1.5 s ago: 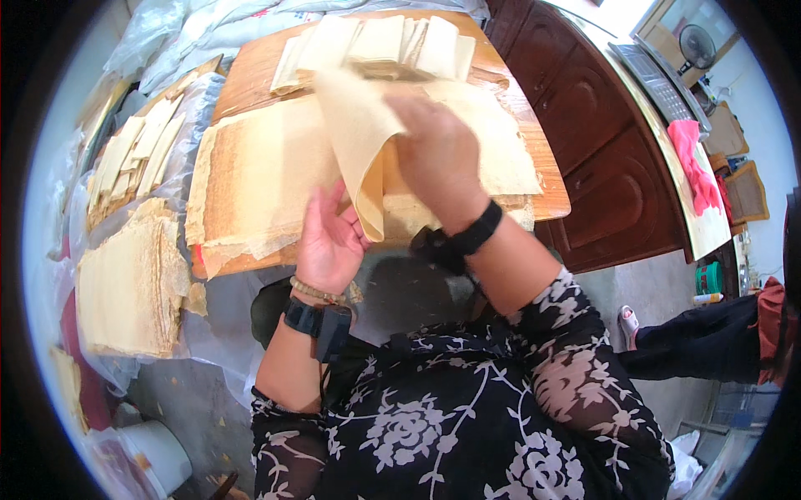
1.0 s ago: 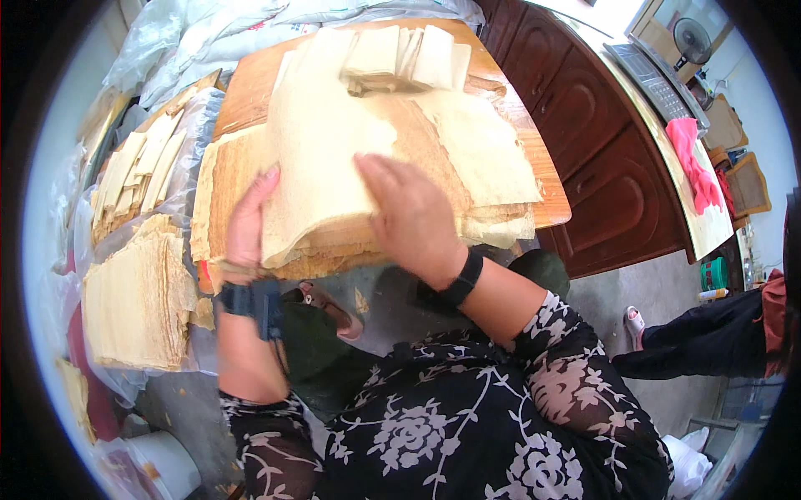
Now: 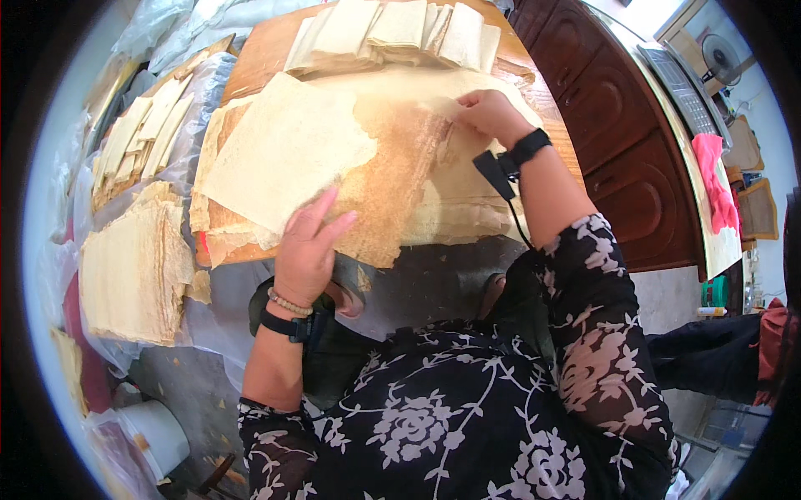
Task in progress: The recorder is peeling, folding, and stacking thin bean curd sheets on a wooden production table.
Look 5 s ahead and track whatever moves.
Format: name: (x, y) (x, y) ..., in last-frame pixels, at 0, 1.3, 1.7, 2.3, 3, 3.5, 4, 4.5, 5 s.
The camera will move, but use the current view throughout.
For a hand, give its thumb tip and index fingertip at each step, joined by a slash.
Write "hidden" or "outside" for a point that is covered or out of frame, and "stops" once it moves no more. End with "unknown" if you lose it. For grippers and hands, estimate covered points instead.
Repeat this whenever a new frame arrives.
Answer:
pale bean curd sheet with a wide brown end: (320, 162) (345, 159) (328, 161) (336, 160) (328, 151) (317, 154) (323, 148) (348, 152) (342, 164)
small torn piece of bean curd sheet: (428, 91) (449, 90) (402, 177) (404, 179) hidden hidden hidden hidden hidden
left hand: (327, 238)/(352, 217) (300, 219)/(326, 197) (303, 196)/(311, 187) (331, 251)/(356, 209) (274, 192)/(286, 190) (279, 172)/(276, 174) (310, 198)/(308, 160) (292, 165)/(288, 168) (297, 171)/(280, 175)
right hand: (452, 114)/(456, 107) (476, 87)/(478, 93) (420, 174)/(428, 159) (454, 137)/(459, 113) (447, 104)/(410, 118) (373, 188)/(356, 150) (398, 143)/(385, 136) (423, 115)/(433, 116) (344, 200)/(340, 155)

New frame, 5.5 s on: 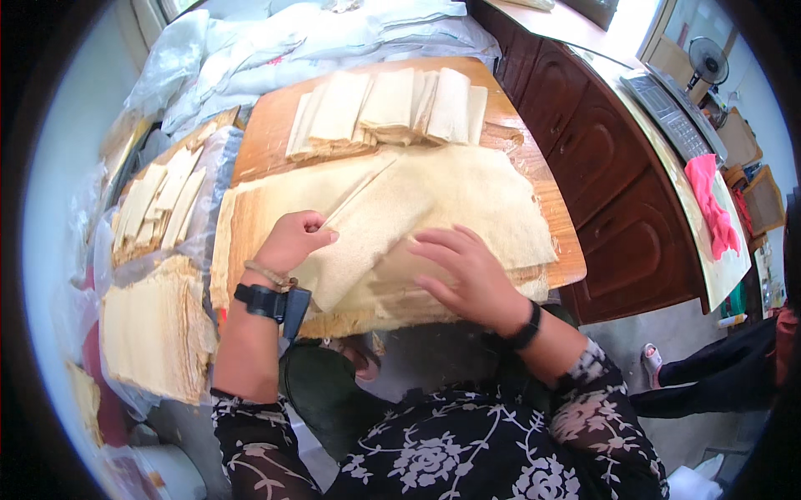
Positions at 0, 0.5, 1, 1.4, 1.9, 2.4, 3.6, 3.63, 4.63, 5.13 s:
pale bean curd sheet with a wide brown end: (369, 231) (402, 91) (388, 97) stops
long pale yellow bean curd sheet: (438, 206) (438, 206) (441, 229) (421, 220) (395, 212) (394, 203) (375, 221) (373, 225) (311, 262) (296, 256)
left hand: (332, 237)/(328, 233) (398, 114)/(392, 112) (505, 272)/(509, 244) (499, 228)/(494, 222) (486, 213)/(489, 201) (459, 224)/(464, 212) (495, 241)/(502, 219) (495, 272)/(506, 249) (298, 270)/(295, 263) (278, 255)/(272, 250)
right hand: (427, 284)/(417, 249) (534, 304)/(528, 288) (553, 276)/(538, 264) (529, 271)/(521, 254) (466, 208)/(463, 196) (456, 175)/(467, 153) (411, 249)/(413, 232) (407, 262)/(407, 240) (297, 259)/(285, 245) (275, 236)/(287, 225)

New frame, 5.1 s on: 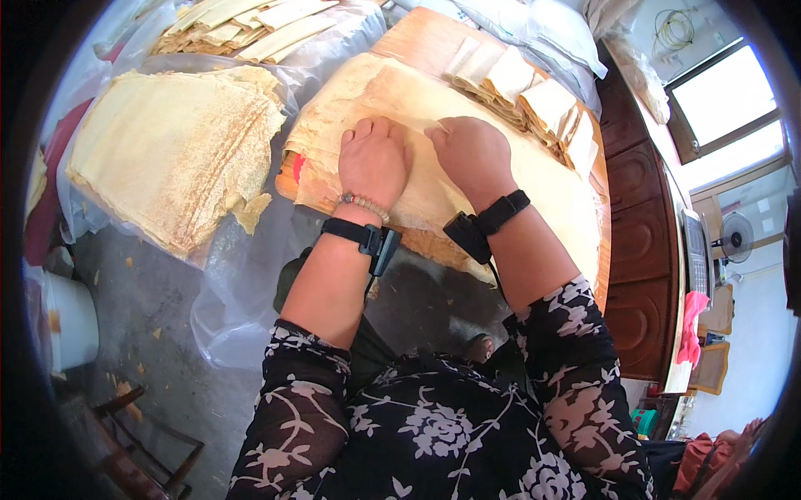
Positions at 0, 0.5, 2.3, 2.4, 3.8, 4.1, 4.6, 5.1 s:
long pale yellow bean curd sheet: (438, 162) (511, 103) hidden hidden (577, 250) (517, 220) (534, 221) (512, 257)
left hand: (405, 148)/(399, 138) (409, 126)/(400, 121) (362, 159)/(357, 164) (362, 156)/(358, 163) (524, 285)/(544, 266) (459, 229)/(449, 224) (474, 218)/(473, 205) (441, 270)/(458, 268)
right hand: (437, 130)/(443, 130) (529, 101)/(525, 103) (567, 326)/(550, 316) (567, 326)/(550, 315) (535, 331)/(522, 326) (566, 320)/(571, 308) (578, 269)/(615, 245) (541, 292)/(537, 273)

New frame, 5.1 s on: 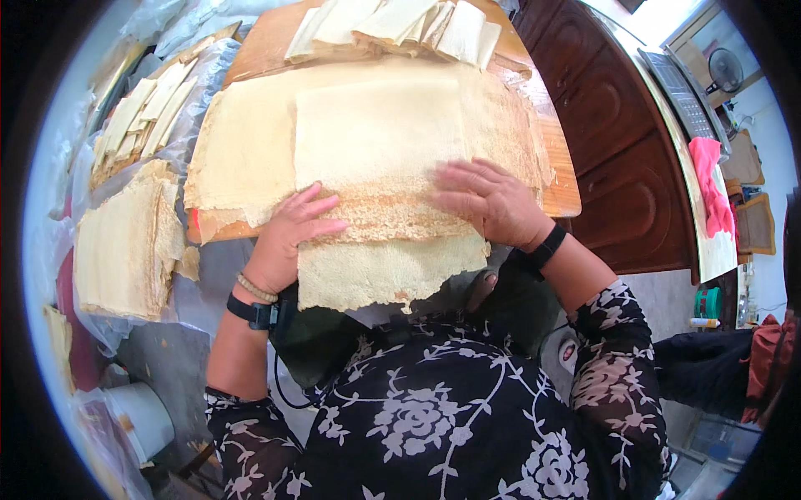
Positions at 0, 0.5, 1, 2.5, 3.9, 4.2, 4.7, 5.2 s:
long pale yellow bean curd sheet: (382, 194) (375, 161) (382, 165) (380, 178) (442, 12) stops
pink towel: (711, 185) (711, 185) (711, 185) (711, 185) (711, 185) (713, 203) hidden hidden
left hand: (323, 240)/(340, 230) (330, 175)/(320, 175) (339, 168)/(334, 170) (322, 165)/(305, 137) (457, 110)/(466, 96) (457, 247)/(468, 242) (415, 282)/(420, 276) (413, 282)/(416, 275)
right hand: (466, 211)/(443, 194) (458, 162)/(474, 128) (447, 207)/(433, 167) (417, 192)/(412, 159) (724, 206)/(745, 207) (725, 213)/(721, 201) (737, 441)/(754, 408) outside

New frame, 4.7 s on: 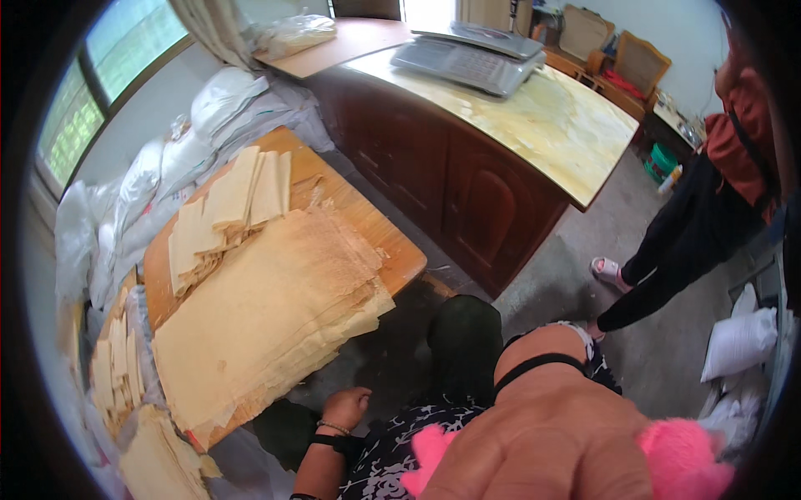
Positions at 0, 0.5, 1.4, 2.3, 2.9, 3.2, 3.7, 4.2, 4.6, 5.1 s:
pink towel: (670, 460) outside (535, 489) (436, 480) (316, 491) (278, 487) (234, 479) (447, 461) outside (450, 479)

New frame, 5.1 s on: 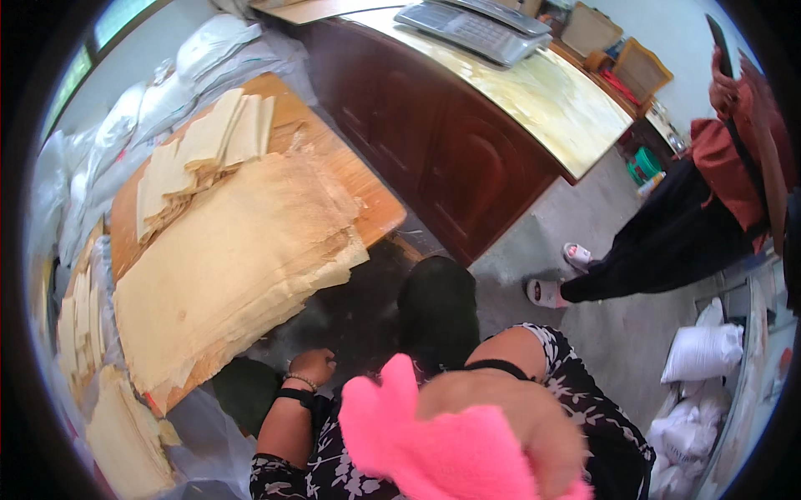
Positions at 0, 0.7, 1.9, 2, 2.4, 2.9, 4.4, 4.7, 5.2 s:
pink towel: (451, 447) (518, 380) outside outside outside hidden outside outside outside
left hand: (334, 367)/(332, 358) (325, 362)/(324, 355) (349, 341)/(347, 332) (348, 338)/(344, 329) unknown

